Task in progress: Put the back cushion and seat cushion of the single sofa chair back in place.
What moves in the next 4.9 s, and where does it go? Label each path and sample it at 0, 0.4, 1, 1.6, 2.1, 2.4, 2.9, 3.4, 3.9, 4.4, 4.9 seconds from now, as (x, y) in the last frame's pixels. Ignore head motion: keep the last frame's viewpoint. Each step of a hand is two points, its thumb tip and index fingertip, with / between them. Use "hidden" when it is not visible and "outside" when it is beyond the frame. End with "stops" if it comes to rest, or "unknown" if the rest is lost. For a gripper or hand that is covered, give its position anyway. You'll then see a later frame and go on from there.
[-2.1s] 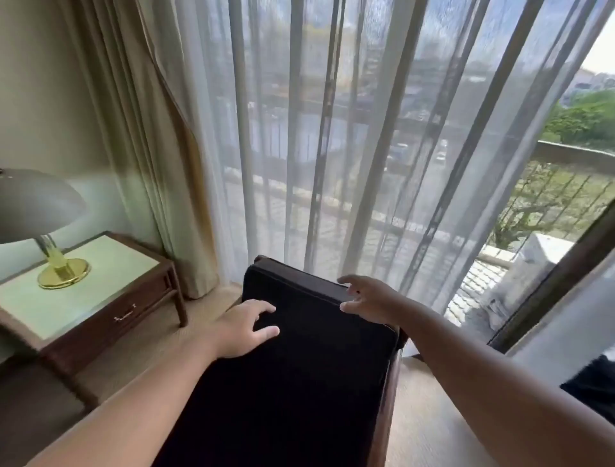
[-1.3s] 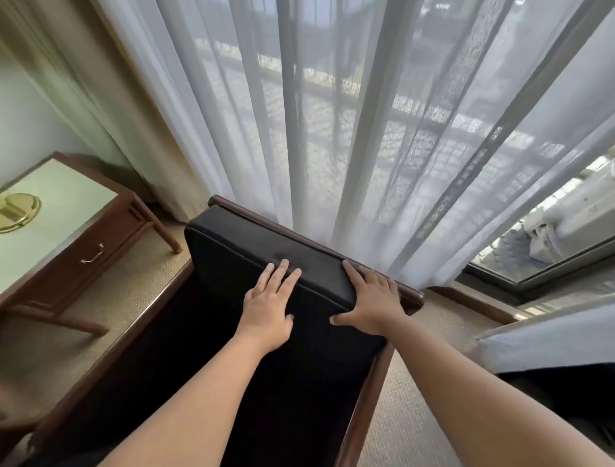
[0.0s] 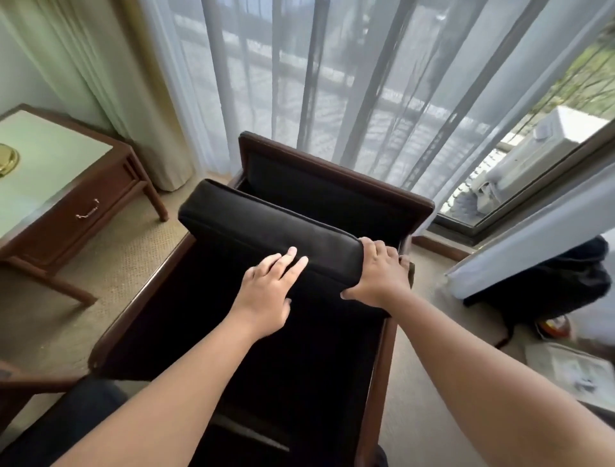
black square seat cushion: (288, 279) (278, 305) (269, 308) (271, 307) (276, 316) (271, 327) (277, 314) (278, 309) (300, 289) stops
black back cushion: (240, 453) (240, 453) (240, 453) (240, 453) (240, 453) (240, 453) (240, 453) (240, 453) (240, 453) outside outside
left hand: (289, 300)/(301, 256) (222, 314)/(238, 252) (221, 317)/(242, 263) (221, 330)/(241, 274) (209, 354)/(234, 304) (170, 400)/(211, 365) (202, 396)/(221, 365) (205, 396)/(240, 367) outside/(221, 430) outside/(215, 430) outside/(201, 455)
right hand: (339, 291)/(361, 238) (322, 348)/(340, 286) (323, 361)/(336, 298) (326, 368)/(334, 302) (302, 401)/(319, 340) outside/(292, 406) (285, 445)/(294, 399) (272, 429)/(293, 386) outside/(262, 434) outside/(268, 438) outside

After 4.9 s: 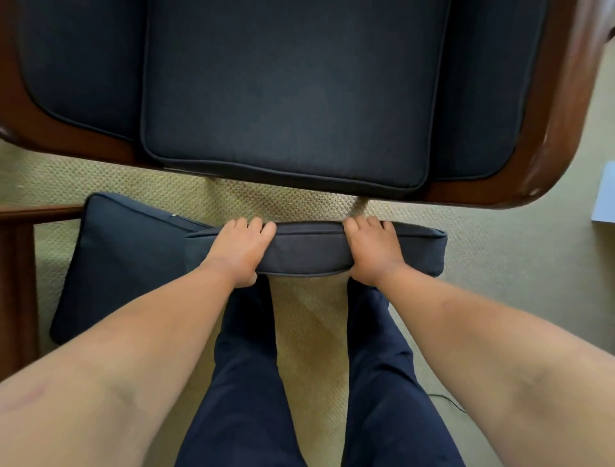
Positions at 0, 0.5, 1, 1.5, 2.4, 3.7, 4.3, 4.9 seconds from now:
black back cushion: (312, 248) (297, 353) hidden hidden hidden outside outside hidden
left hand: (248, 275)/(266, 227) (189, 319)/(223, 245) unknown
right hand: (355, 265)/(347, 228) (372, 314)/(367, 269) (567, 339)/(561, 126) (414, 144)/outside (439, 88)/outside outside outside unknown

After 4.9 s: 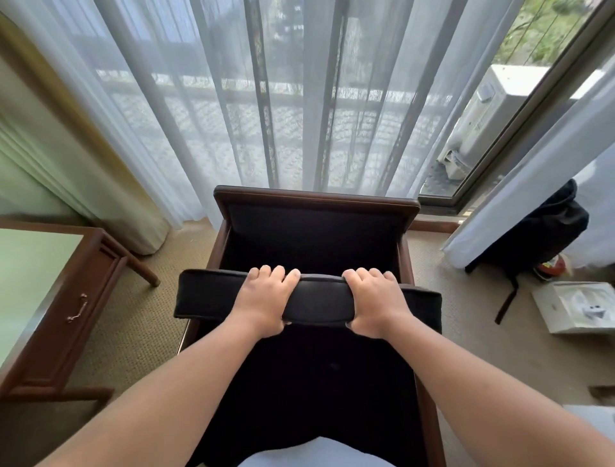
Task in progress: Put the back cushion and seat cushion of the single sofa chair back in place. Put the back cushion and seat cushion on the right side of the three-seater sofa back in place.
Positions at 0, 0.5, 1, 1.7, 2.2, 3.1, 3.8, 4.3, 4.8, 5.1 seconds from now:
black back cushion: (312, 332) (308, 339) (311, 279) (313, 251) (311, 252) (323, 262) (323, 262) hidden hidden hidden
left hand: (287, 318)/(295, 269) (284, 334)/(297, 279) (269, 254)/(271, 223) (262, 225)/(280, 211) (264, 224)/(280, 211) (288, 333)/(279, 306) outside unknown
right hand: (349, 324)/(344, 283) (345, 333)/(341, 281) (344, 263)/(359, 229) (347, 229)/(355, 216) (345, 231)/(355, 216) (351, 311)/(342, 283) outside unknown

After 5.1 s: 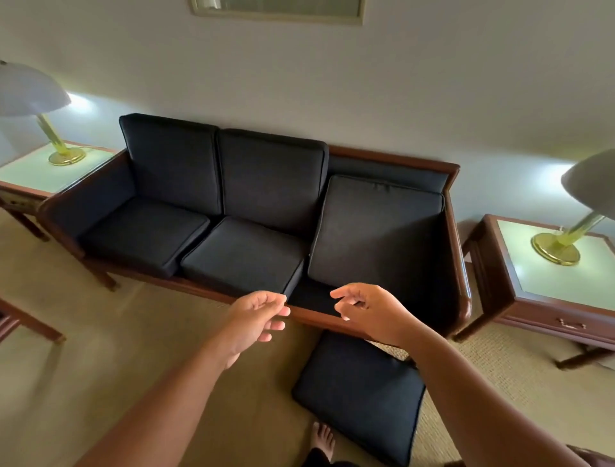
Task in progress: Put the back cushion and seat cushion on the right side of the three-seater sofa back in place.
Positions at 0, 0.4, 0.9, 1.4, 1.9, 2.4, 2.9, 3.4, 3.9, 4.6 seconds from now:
black square seat cushion: (377, 241) (377, 241) (377, 241) (377, 241) (377, 241) (377, 241) (365, 235) (362, 227) (375, 249) (386, 283)
left hand: (280, 298)/(287, 299) (292, 237)/(298, 238) (333, 195)/(336, 198) (353, 176)/(351, 174) (347, 190)/(349, 178) (348, 208)/(352, 201) (348, 181)/(349, 182) (325, 200)/(332, 189) (345, 214)/(349, 196) (361, 271)/(371, 241)
right hand: (339, 305)/(331, 298) (342, 240)/(335, 235) (373, 198)/(369, 194) (386, 189)/(384, 188) (380, 204)/(379, 201) (376, 191)/(374, 191) (383, 194)/(381, 194) (379, 184)/(377, 170) (388, 218)/(392, 200) (396, 289)/(411, 253)

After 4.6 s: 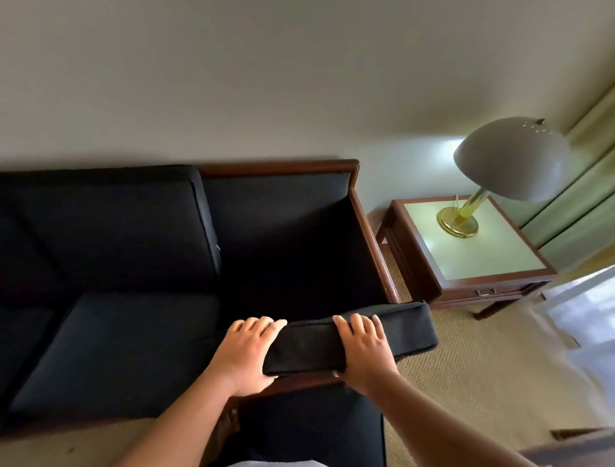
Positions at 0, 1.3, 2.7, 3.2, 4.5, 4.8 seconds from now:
black square seat cushion: (317, 345) (313, 358) (318, 367) (312, 342) (294, 396) (295, 393)
left hand: (281, 377)/(283, 320) (269, 384)/(271, 322) (267, 411)/(272, 341) (265, 347)/(280, 303) outside outside
right hand: (332, 379)/(337, 318) (364, 376)/(364, 313) (362, 396)/(369, 338) (349, 379)/(366, 328) outside outside

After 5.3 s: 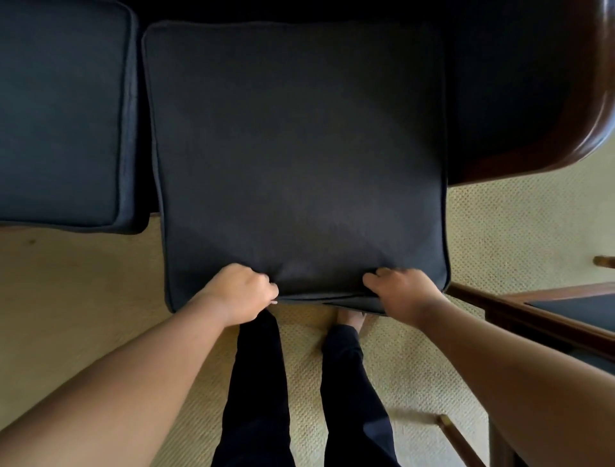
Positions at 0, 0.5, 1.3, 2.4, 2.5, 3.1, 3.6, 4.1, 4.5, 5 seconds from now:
black square seat cushion: (300, 164) (302, 73) (301, 66) (302, 97) stops
black back cushion: (327, 258) (327, 258) (327, 258) (327, 258) (328, 249) (337, 264) (335, 293) (329, 322) (323, 344) hidden
left hand: (270, 297)/(262, 294) (275, 196)/(262, 192) (268, 188)/(255, 167) (313, 202)/(306, 180) (315, 188)/(309, 171) (315, 232)/(300, 200) (299, 304)/(309, 266) (292, 341)/(309, 292) (275, 383)/(293, 336) unknown
right hand: (380, 290)/(368, 280) (382, 195)/(375, 186) (373, 192)/(378, 171) (342, 207)/(354, 187) (335, 202)/(350, 181) (344, 240)/(365, 219) (343, 315)/(366, 263) (352, 358)/(353, 307) (357, 385)/(356, 340) unknown

